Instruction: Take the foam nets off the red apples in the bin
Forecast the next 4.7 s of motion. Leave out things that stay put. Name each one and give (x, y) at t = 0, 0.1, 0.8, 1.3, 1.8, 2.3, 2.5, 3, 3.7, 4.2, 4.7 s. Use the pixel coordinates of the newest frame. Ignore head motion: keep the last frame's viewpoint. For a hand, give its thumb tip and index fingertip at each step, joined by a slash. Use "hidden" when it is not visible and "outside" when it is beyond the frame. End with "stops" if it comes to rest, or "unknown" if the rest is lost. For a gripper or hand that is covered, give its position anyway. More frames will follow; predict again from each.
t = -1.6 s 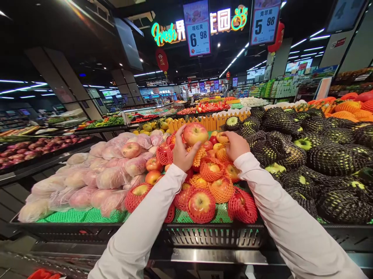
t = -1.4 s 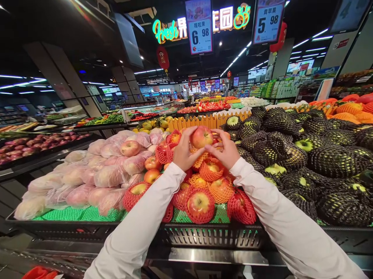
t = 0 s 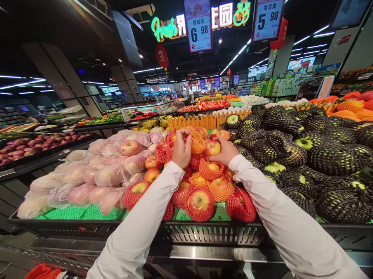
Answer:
orange foam net: (196, 141) (196, 141) (199, 141) (206, 146) (210, 144) (206, 143) (204, 143) (211, 151) (212, 149) (212, 146) (212, 152)
left hand: (190, 137)/(189, 134) (190, 136)/(188, 134) (193, 145)/(197, 137) (207, 151)/(205, 137) (205, 147)/(202, 146) (201, 142)/(199, 143) (195, 140)/(194, 143) (205, 148)/(204, 150) (202, 147)/(202, 146) (200, 144)/(204, 140) (203, 151)/(209, 145)
right hand: (208, 158)/(213, 141) (209, 159)/(213, 142) (209, 145)/(213, 138) (207, 141)/(211, 135) (212, 136)/(220, 133) (211, 137)/(218, 136) (214, 136)/(220, 136) (210, 141)/(218, 137) (220, 137)/(219, 137) (218, 138)/(218, 139) (210, 141)/(215, 145)

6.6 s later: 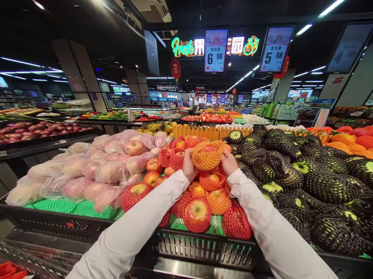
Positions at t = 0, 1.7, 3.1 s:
red-yellow apple: (207, 157) (204, 153) (209, 149)
orange foam net: (207, 155) (204, 152) (209, 147)
left hand: (194, 148)/(200, 149) (194, 146)/(199, 144) (195, 142)/(195, 142)

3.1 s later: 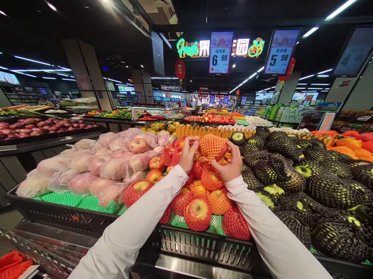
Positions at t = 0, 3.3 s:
orange foam net: (213, 147) (197, 142)
left hand: (198, 142)/(199, 141) (219, 175)/(214, 170)

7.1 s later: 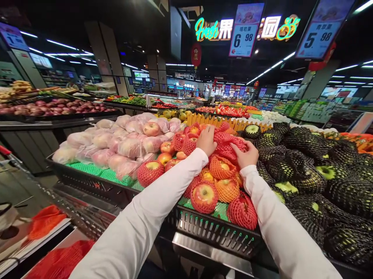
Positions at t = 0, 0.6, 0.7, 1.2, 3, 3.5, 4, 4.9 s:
red foam net: (234, 145) (251, 140) (248, 137) (231, 145) hidden (236, 150) (233, 153) (227, 145)
red apple: hidden hidden hidden hidden (175, 143) (225, 136) (222, 142) (225, 141)
red foam net: (220, 137) (215, 132) (221, 141) hidden (223, 148) stops
left hand: (211, 142)/(216, 131) (213, 143)/(218, 138) (219, 149)/(223, 142) (230, 144)/(224, 144) (183, 150)/(174, 137) (229, 135)/(223, 134) (232, 144)/(226, 140) unknown
right hand: (232, 143)/(238, 143) (259, 144)/(263, 146) (256, 143)/(258, 145) (235, 147)/(237, 155) unknown

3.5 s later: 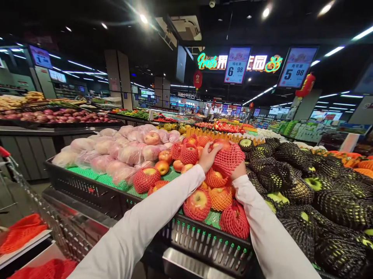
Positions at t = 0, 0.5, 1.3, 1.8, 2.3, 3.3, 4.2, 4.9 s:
red foam net: (229, 159) (226, 161) (221, 154) (222, 153) (229, 158) (219, 149) hidden (144, 182)
red apple: (221, 147) (217, 153) (218, 153) (220, 153) (228, 157) (214, 149) hidden (145, 179)
left hand: (223, 145)/(218, 144) (225, 153)/(221, 150) unknown

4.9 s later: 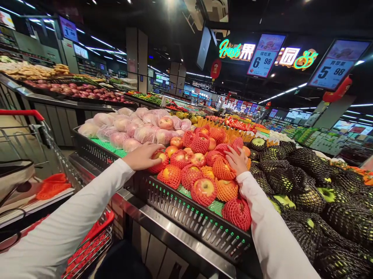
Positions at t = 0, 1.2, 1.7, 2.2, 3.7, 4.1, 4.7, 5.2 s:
red foam net: (231, 146) (238, 149) (243, 148) (243, 144) (258, 151) (246, 149) (246, 152) (244, 153)
glossy red apple: (198, 160) (199, 155) hidden hidden (237, 154) (233, 149) (228, 141) (228, 140)
left hand: (162, 158)/(164, 149) (204, 160)/(197, 148) unknown
right hand: (227, 155)/(223, 153) (236, 153)/(241, 155) (245, 157)/(246, 150) (250, 149)/(248, 142) (252, 152)/(251, 152) (259, 147)/(257, 145) (256, 147)/(253, 146) (256, 143)/(250, 148)

